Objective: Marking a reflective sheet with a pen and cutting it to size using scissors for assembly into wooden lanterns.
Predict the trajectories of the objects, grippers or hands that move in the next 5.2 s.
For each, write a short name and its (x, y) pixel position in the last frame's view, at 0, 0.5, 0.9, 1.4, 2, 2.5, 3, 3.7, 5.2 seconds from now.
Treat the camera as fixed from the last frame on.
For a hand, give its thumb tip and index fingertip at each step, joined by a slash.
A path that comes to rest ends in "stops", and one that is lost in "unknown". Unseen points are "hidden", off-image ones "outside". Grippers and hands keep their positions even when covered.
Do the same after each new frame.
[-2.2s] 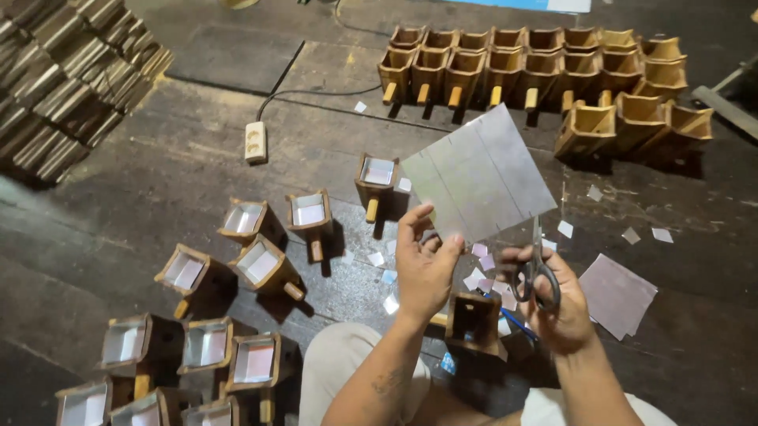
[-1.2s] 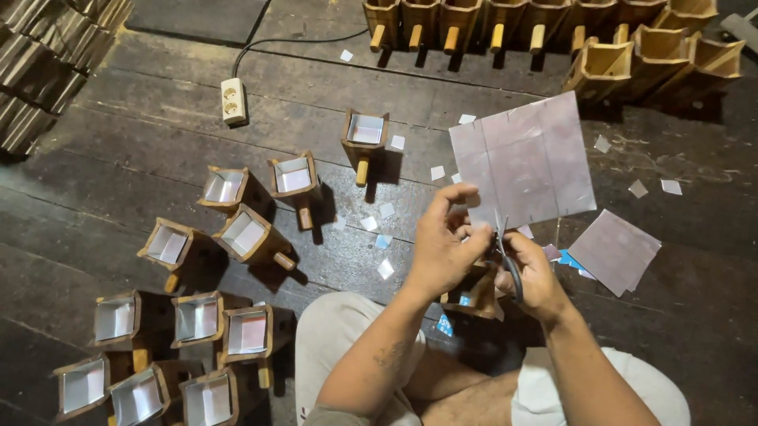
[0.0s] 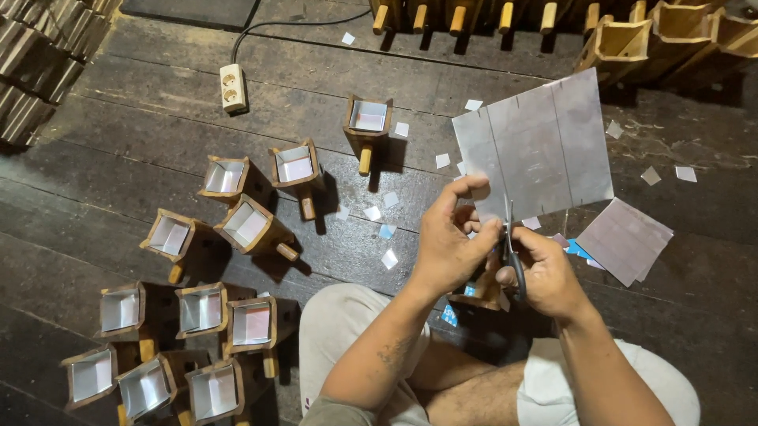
marked reflective silver sheet: (534, 148) (528, 144) (530, 141) (521, 154) (479, 158) (491, 163) (495, 162) (491, 159) (516, 180)
black-handled scissors: (512, 246) (508, 244) (513, 251) (505, 259) (507, 253) (513, 256) (516, 256) (513, 252) (573, 215)
left hand: (495, 224)/(483, 181) (494, 223)/(479, 180) (497, 222)/(479, 178) (475, 213)/(471, 190) (495, 215)/(491, 193) (504, 217)/(497, 194) (506, 220)/(501, 196) (503, 216)/(496, 193) (501, 231)/(482, 190)
right hand: (489, 280)/(487, 249) (473, 270)/(476, 240) (478, 272)/(485, 248) (486, 281)/(490, 253) (478, 271)/(479, 252) (485, 277)/(485, 255) (487, 275)/(491, 253) (480, 271)/(490, 252) (546, 227)/(566, 187)

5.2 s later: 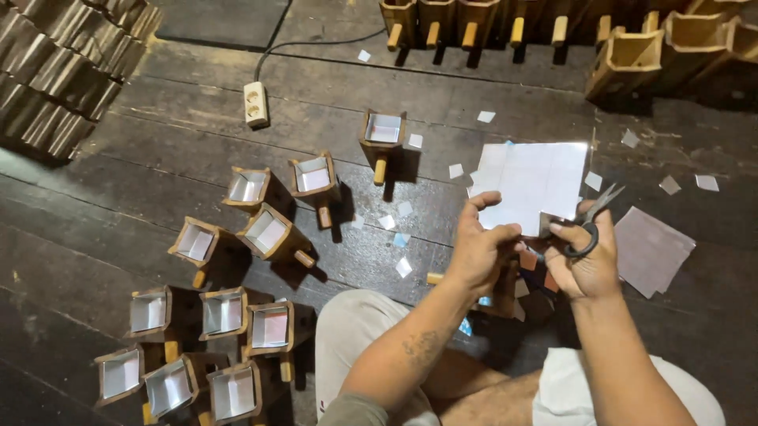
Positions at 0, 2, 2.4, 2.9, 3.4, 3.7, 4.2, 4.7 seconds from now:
marked reflective silver sheet: (528, 187) (556, 175) (517, 161) (507, 151) (534, 171) (532, 170) (535, 169) (528, 165)
black-handled scissors: (584, 222) (607, 248) (580, 229) (526, 261) (523, 254) stops
left hand: (513, 235)/(495, 196) (528, 226)/(522, 199) (470, 207)/(467, 194) (490, 214)/(443, 168) (506, 228)/(477, 169) (507, 231)/(474, 167) (509, 231)/(469, 164) (507, 228)/(462, 162)
right hand: (557, 233)/(577, 195) (611, 214)/(578, 209) (556, 232)/(564, 207) (509, 282)/(500, 254) (501, 271)/(501, 256) (494, 271)/(501, 258) stops

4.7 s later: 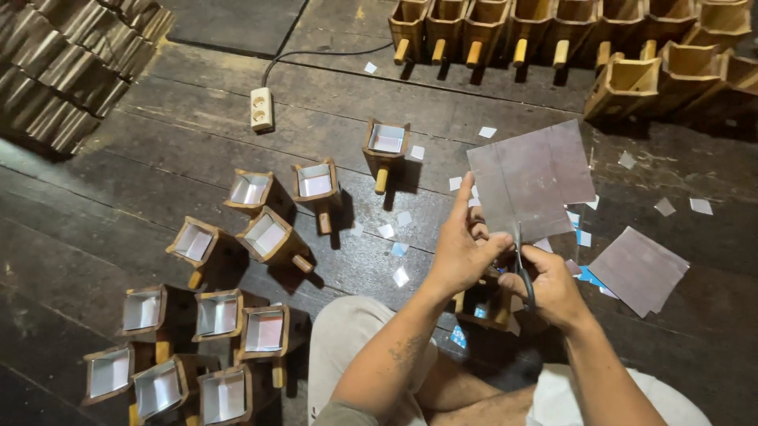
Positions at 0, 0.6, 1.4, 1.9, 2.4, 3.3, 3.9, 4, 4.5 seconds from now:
marked reflective silver sheet: (529, 181) (528, 181) (517, 178) (515, 183) (483, 168) (498, 179) (508, 183) stops
black-handled scissors: (521, 266) (521, 267) (519, 269) (519, 273) (522, 284) (522, 260) (528, 267) stops
left hand: (508, 241)/(465, 176) (508, 242)/(464, 177) (490, 223)/(447, 172) (481, 225)/(470, 171) (475, 218)/(471, 185) (509, 226)/(494, 194) (515, 229)/(502, 198) stops
right hand: (494, 282)/(498, 270) (493, 277)/(499, 265) (495, 277)/(503, 263) (495, 285)/(499, 268) (501, 308)/(504, 273) (487, 273)/(500, 262) (498, 279)/(510, 270) stops

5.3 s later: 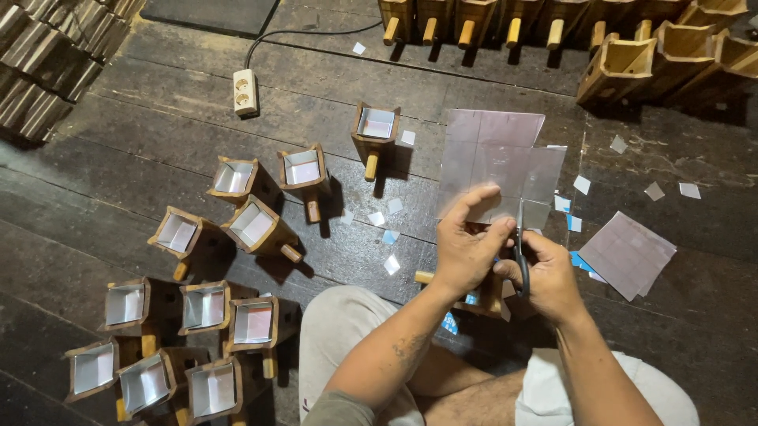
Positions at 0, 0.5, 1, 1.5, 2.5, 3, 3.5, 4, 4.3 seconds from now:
marked reflective silver sheet: (500, 167) (495, 170) (507, 177) (519, 186) (490, 166) (497, 171) (502, 172) stops
black-handled scissors: (520, 251) (519, 249) (582, 227) (591, 228) (505, 256) stops
left hand: (508, 217)/(493, 183) (508, 221)/(490, 187) (512, 232)/(466, 179) (513, 238)/(466, 179) (479, 219)/(449, 167) (487, 226)/(445, 167) stops
right hand: (488, 267)/(501, 252) (490, 259)/(505, 245) (557, 226)/(576, 202) (562, 228)/(590, 203) (482, 272)/(484, 242) (473, 270)/(482, 251) (474, 269)/(486, 254) (475, 273)/(487, 262) (475, 271)/(486, 262)

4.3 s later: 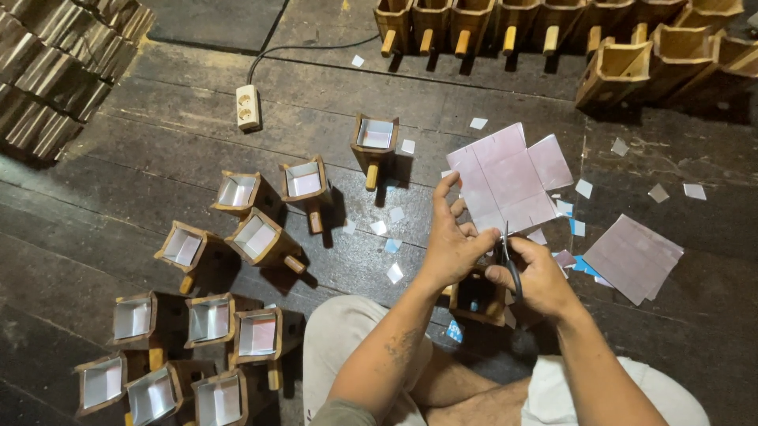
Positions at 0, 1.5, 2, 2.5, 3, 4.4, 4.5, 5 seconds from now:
marked reflective silver sheet: (506, 181) hidden (526, 193) stops
black-handled scissors: (508, 259) hidden (530, 275) (524, 272) (528, 272) (526, 270) (526, 269) (532, 273)
left hand: (493, 234)/(452, 174) (501, 231)/(495, 200) (507, 250)/(481, 192) (506, 250)/(484, 189) (509, 251)/(491, 190) (512, 249)/(488, 183) stops

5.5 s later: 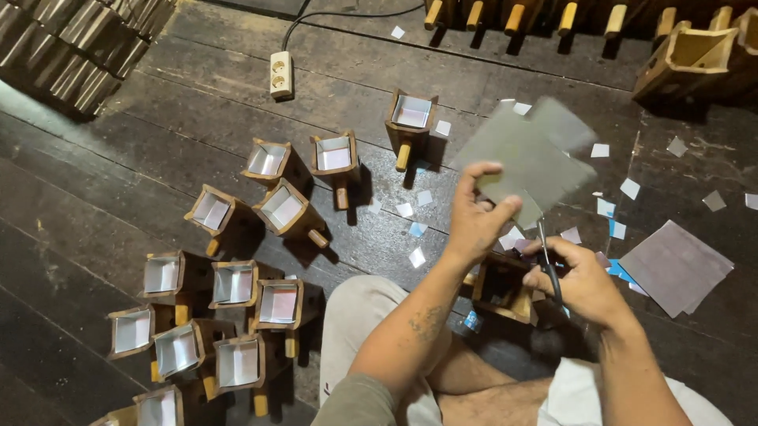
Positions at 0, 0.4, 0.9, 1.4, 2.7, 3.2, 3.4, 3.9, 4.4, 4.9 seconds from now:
marked reflective silver sheet: (525, 159) (521, 165) (532, 166) (540, 164) (537, 160) (528, 157) (534, 168) (561, 174) (571, 185) (603, 183)
black-handled scissors: (550, 269) (546, 247) (549, 249) (554, 249) (551, 245) (550, 244) (608, 240) (641, 232) (641, 243) (658, 264)
left hand: (514, 206)/(498, 168) (520, 200)/(505, 184) (531, 206)/(510, 185) (539, 209)/(516, 185) (539, 208)/(515, 184) (530, 203)/(505, 182) (532, 207)/(508, 190) (551, 218)/(531, 193) (551, 237)/(525, 184) (548, 216)/(537, 179)
right hand: (524, 283)/(525, 254) (519, 260)/(527, 238) (519, 257)/(528, 245) (519, 253)/(529, 252) (522, 250)/(532, 247) (516, 252)/(534, 240) (559, 222)/(610, 210) (610, 213)/(627, 200) (604, 235)/(637, 218) (630, 230)/(622, 235)

